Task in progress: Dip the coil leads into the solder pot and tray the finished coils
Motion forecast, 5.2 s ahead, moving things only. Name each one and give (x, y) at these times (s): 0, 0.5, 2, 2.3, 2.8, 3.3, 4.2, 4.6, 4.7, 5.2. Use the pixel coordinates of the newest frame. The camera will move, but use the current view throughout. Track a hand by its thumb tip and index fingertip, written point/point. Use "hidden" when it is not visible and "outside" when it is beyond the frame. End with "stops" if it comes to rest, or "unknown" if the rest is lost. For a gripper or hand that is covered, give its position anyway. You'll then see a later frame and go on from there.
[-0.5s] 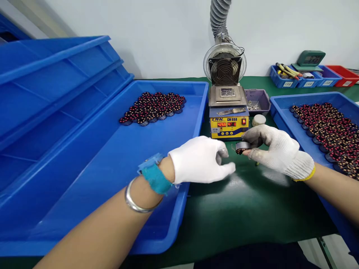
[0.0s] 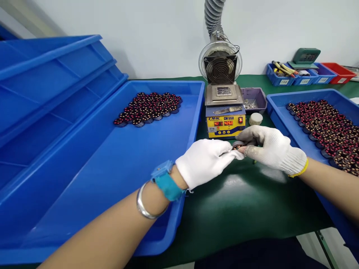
round black coil with copper windings: (238, 146) (238, 145) (242, 137) (242, 135) (237, 81) (225, 74) (226, 71) (224, 73) (227, 67) (213, 117)
left hand: (237, 154)/(228, 163) (239, 154)/(228, 168) (238, 153)/(225, 164) (241, 146)/(232, 152) (240, 163)/(228, 170) (238, 164)/(227, 169) (239, 163)/(227, 168) (239, 163)/(228, 168) (239, 158)/(230, 163) (218, 124)/(216, 116)
right hand: (240, 150)/(237, 141) (239, 146)/(237, 139) (243, 138)/(243, 131) (244, 138)/(243, 129) (238, 80)/(239, 72) (224, 79)/(225, 74) (229, 77)/(228, 73) (231, 79)/(227, 74) (230, 77)/(229, 69) (213, 116)/(213, 106)

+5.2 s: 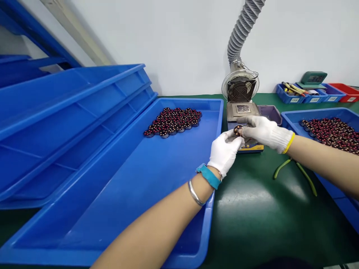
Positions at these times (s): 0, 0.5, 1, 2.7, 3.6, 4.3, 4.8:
round black coil with copper windings: (238, 131) (247, 133) (250, 98) (350, 172) hidden hidden hidden
round black coil with copper windings: hidden hidden hidden hidden (199, 125) (251, 145) (248, 143)
left hand: (244, 137)/(241, 130) (248, 138)/(244, 136) (251, 141)/(249, 144) unknown
right hand: (239, 130)/(237, 122) (244, 133)/(245, 135) (248, 101)/(251, 100) (354, 174)/(344, 168) (268, 164)/(261, 144) (255, 155)/(250, 138) (259, 151)/(258, 151)

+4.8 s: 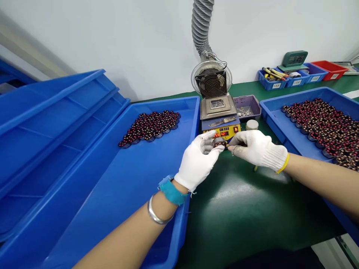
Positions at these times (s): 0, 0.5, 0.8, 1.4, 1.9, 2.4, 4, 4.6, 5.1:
round black coil with copper windings: (219, 143) (228, 146) (228, 144) (228, 140) (228, 140) (226, 144) hidden (213, 88) (211, 129)
left hand: (224, 148)/(215, 131) (225, 155)/(223, 159) (218, 146)/(212, 155) (231, 157)/(233, 144) (232, 158)/(228, 149) (241, 165)/(232, 166) (235, 160)/(227, 168) (231, 154)/(229, 155) (209, 135)/(209, 130)
right hand: (232, 149)/(232, 149) (232, 151)/(226, 139) (231, 146)/(227, 138) (231, 138)/(227, 130) (230, 138)/(227, 131) (229, 142)/(225, 133) unknown

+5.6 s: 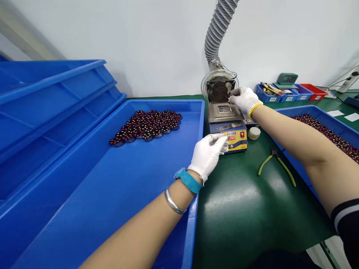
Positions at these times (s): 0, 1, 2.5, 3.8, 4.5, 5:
round black coil with copper windings: (231, 98) (239, 98) hidden hidden hidden hidden
pile of black and red coils: (146, 126) (146, 126) (146, 126) (161, 128) (169, 171) (165, 172)
left hand: (227, 137)/(226, 138) (230, 138)/(228, 139) (164, 143)/(147, 138) (160, 118)/(149, 117) (141, 147)/(137, 145) (170, 110)/(153, 108)
right hand: (230, 99)/(231, 95) (239, 97)/(238, 94) (259, 185)/(249, 176) (241, 165)/(232, 161) (248, 170)/(240, 165) (244, 169)/(237, 164)

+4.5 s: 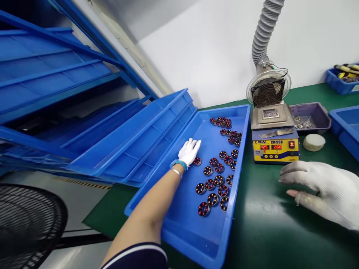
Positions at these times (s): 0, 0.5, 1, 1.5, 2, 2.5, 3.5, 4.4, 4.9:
round black coil with copper windings: hidden hidden hidden hidden hidden (191, 202) (293, 175) (282, 176) (291, 175)
pile of black and red coils: (219, 164) (217, 163) (218, 168) (211, 178) (214, 182) (211, 171) stops
left hand: (202, 144)/(200, 141) (221, 113)/(210, 112) (233, 120)/(228, 119) (232, 131)/(229, 129) (238, 150)/(239, 144) (191, 210)/(190, 194) (291, 166)/(290, 172) (285, 184)/(278, 181) (289, 188)/(291, 159)
right hand: (293, 188)/(283, 180) (289, 186)/(280, 178) (288, 186)/(277, 177) (288, 189)/(279, 179) (292, 185)/(283, 176) (292, 205)/(283, 194) (290, 180)/(282, 157) (301, 180)/(290, 163) (304, 182)/(290, 170)

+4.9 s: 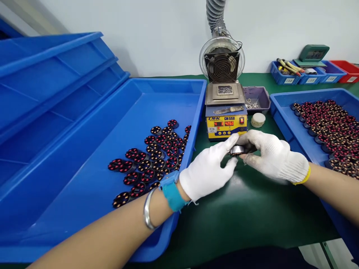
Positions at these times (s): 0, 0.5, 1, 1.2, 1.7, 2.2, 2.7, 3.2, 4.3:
round black coil with copper windings: (238, 150) (242, 138) (238, 140) (237, 140) (244, 92) (225, 73) (221, 72) (212, 109) (231, 76)
left hand: (235, 162)/(238, 136) (235, 159)/(229, 162) (232, 148)/(227, 159) (231, 146)/(225, 155) (243, 166)/(232, 175) (243, 175)/(233, 177) (242, 176)/(235, 175) (217, 126)/(213, 118) (226, 134)/(226, 133)
right hand: (247, 155)/(237, 146) (245, 142)/(242, 135) (240, 144)/(238, 135) (240, 145)/(237, 136) (247, 96)/(244, 89) (227, 78)/(226, 72) (227, 80)/(221, 74) (213, 111)/(213, 99) (229, 80)/(229, 78)

